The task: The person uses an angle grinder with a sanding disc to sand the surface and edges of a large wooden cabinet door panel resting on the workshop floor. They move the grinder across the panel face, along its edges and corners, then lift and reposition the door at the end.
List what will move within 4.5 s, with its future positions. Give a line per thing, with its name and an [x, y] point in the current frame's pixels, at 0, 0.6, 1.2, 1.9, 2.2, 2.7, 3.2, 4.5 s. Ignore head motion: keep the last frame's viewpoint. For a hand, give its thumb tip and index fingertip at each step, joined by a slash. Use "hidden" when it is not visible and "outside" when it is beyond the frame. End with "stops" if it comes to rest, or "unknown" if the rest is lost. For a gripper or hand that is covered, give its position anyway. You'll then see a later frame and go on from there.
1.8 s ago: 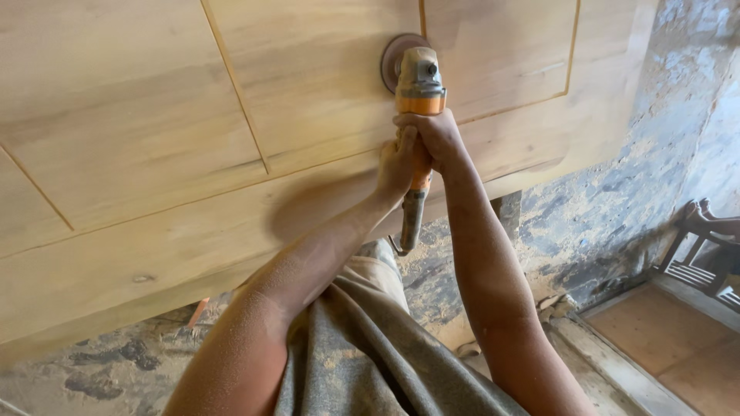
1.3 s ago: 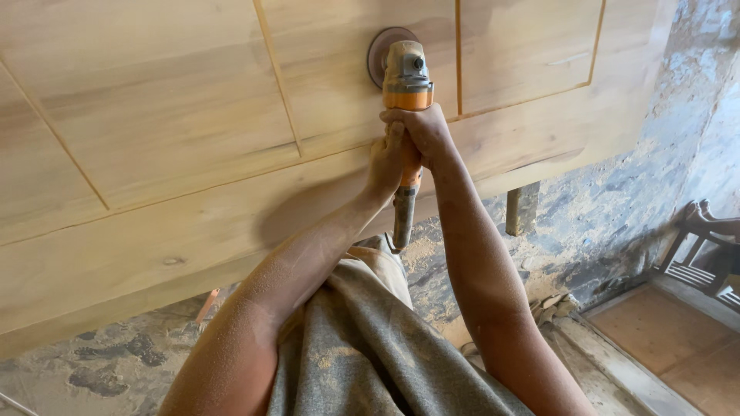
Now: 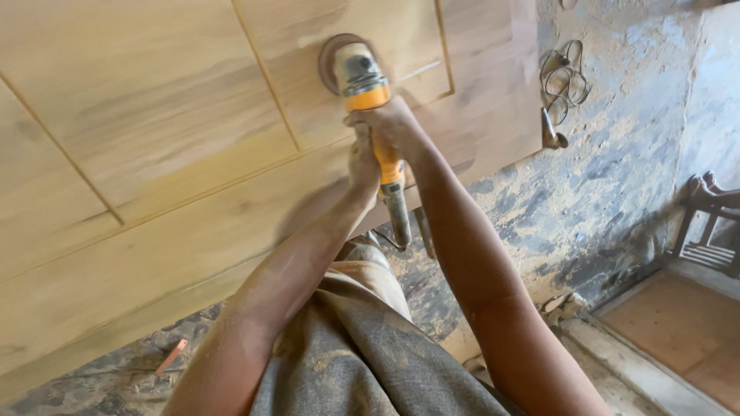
orange angle grinder with sanding disc: [370, 110] [372, 73] [430, 62] [466, 140] [495, 150] [437, 230] [564, 326] [572, 243]
left hand: [352, 117]/[385, 130] [356, 79]/[393, 96] [427, 60]/[439, 84] [464, 149]/[472, 163] [490, 153]/[496, 165] [427, 256]/[434, 254] [464, 339]/[460, 318] [472, 336]/[463, 326]
right hand: [340, 116]/[347, 111] [349, 77]/[353, 76] [407, 66]/[411, 65] [452, 140]/[453, 135] [478, 146]/[478, 143] [428, 238]/[431, 225] [550, 326]/[559, 300] [565, 244]/[568, 229]

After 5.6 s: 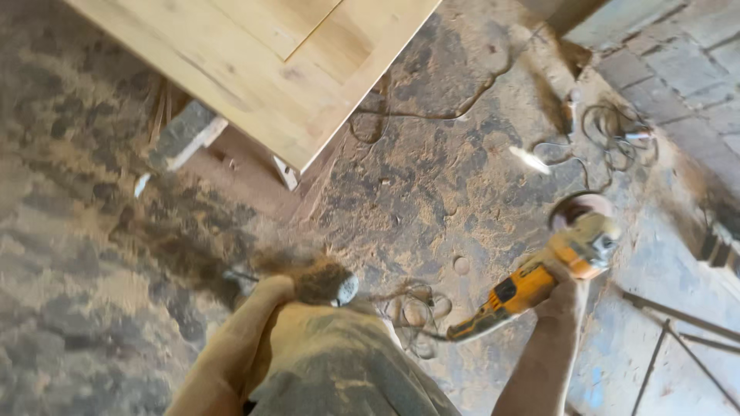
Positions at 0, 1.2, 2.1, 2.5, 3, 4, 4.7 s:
orange angle grinder with sanding disc: [546, 268] [342, 161] [427, 18] [380, 55] [348, 96] [327, 148] [409, 57]
left hand: [297, 293]/[298, 274] [340, 177]/[343, 162] [414, 20]/[436, 33] [373, 67]/[391, 89] [342, 113]/[368, 125] [325, 170]/[335, 158] [411, 70]/[395, 67]
right hand: [547, 255]/[559, 237] [339, 162]/[337, 157] [416, 25]/[414, 26] [374, 61]/[372, 62] [340, 104]/[340, 104] [322, 154]/[323, 151] [402, 63]/[400, 63]

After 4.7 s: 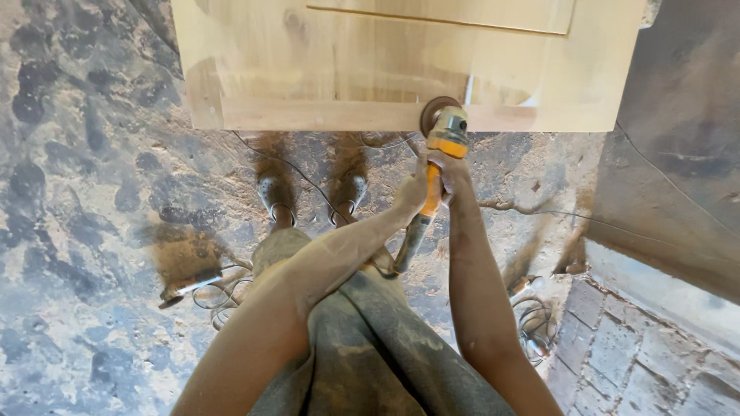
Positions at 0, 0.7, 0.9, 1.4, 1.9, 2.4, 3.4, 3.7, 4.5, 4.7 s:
orange angle grinder with sanding disc: [443, 157] [323, 146] [287, 140] [323, 157] [283, 130] [363, 138] [368, 112] [361, 81] [358, 80] [371, 78]
left hand: [431, 169]/[425, 147] [298, 154]/[335, 171] [258, 155]/[303, 165] [300, 162]/[332, 180] [261, 143]/[301, 152] [342, 140]/[371, 170] [355, 118]/[377, 147] [348, 82]/[367, 116] [346, 83]/[368, 110] [359, 88]/[375, 116]
right hand: [430, 156]/[431, 151] [296, 150]/[301, 143] [263, 150]/[271, 145] [292, 159]/[300, 154] [242, 138]/[249, 133] [338, 137]/[342, 131] [342, 107]/[346, 105] [337, 72]/[338, 75] [331, 72]/[330, 72] [346, 69]/[343, 69]

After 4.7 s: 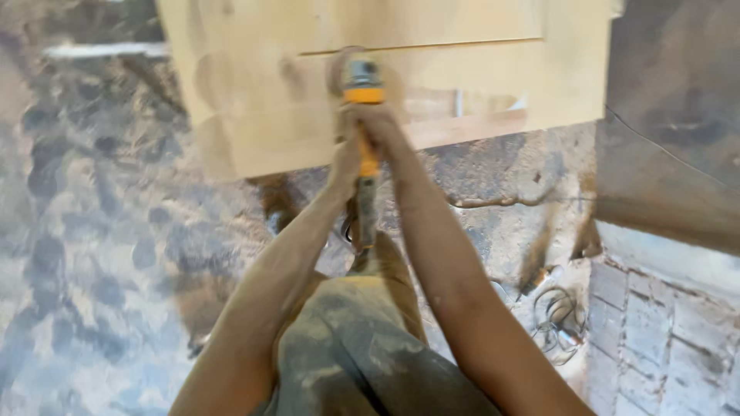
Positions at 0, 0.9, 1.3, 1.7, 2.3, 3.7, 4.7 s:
orange angle grinder with sanding disc: [364, 109] [566, 140] [500, 147] [354, 152] [346, 179] [522, 200] [283, 238]
left hand: [354, 119]/[373, 141] [577, 131]/[575, 124] [495, 145]/[503, 173] [336, 169]/[357, 173] [335, 198]/[345, 196] [458, 255]/[446, 252] [272, 261]/[265, 259]
right hand: [340, 105]/[337, 105] [558, 125]/[554, 127] [479, 147]/[478, 142] [341, 153]/[343, 146] [339, 188]/[346, 174] [537, 187]/[523, 180] [315, 219]/[312, 219]

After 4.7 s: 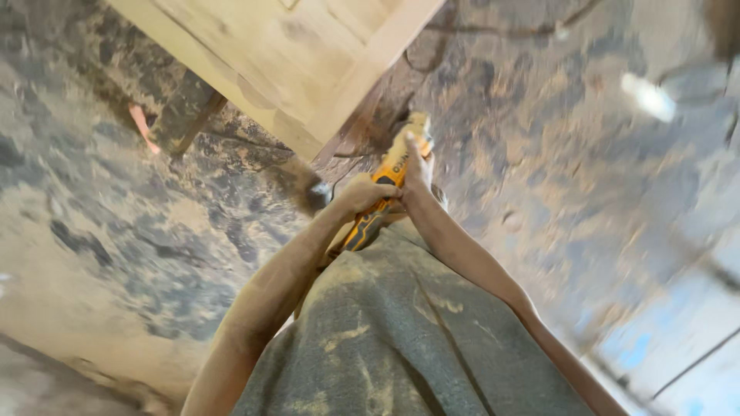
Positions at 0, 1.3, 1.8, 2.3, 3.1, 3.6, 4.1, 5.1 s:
orange angle grinder with sanding disc: [393, 171] [358, 151] [441, 39] [494, 70] [375, 165] [355, 181] [422, 112] outside
left hand: [397, 193]/[392, 196] [361, 172]/[350, 182] [449, 54]/[435, 69] [502, 119]/[491, 109] [424, 173]/[402, 166] [403, 180]/[384, 172] [462, 122]/[440, 115] outside
right hand: [407, 138]/[406, 141] [369, 122]/[370, 124] outside/[455, 10] [491, 59]/[504, 51] [368, 186]/[358, 168] [353, 200]/[346, 184] [418, 122]/[409, 105] outside

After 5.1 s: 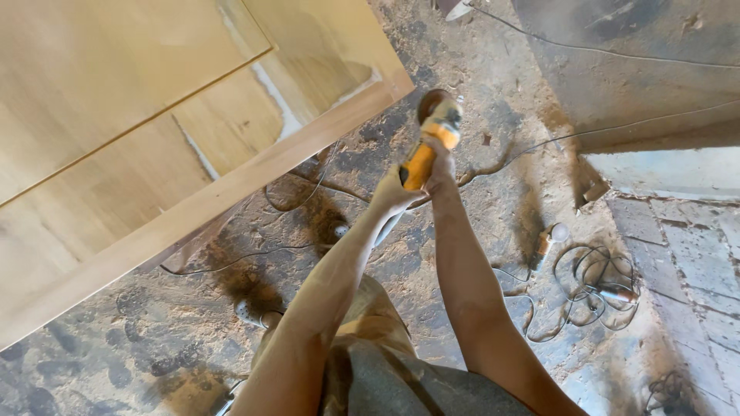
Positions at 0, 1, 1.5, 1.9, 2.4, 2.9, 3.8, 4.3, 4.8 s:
orange angle grinder with sanding disc: [428, 150] [419, 160] [317, 263] [190, 285] [36, 283] outside outside outside outside
left hand: [429, 195]/[403, 167] [353, 234]/[345, 210] [195, 376]/[199, 370] outside outside outside outside outside outside
right hand: [426, 131]/[421, 126] [431, 137]/[422, 129] [330, 252]/[316, 229] [197, 275]/[180, 257] [25, 279]/[25, 247] outside outside outside outside

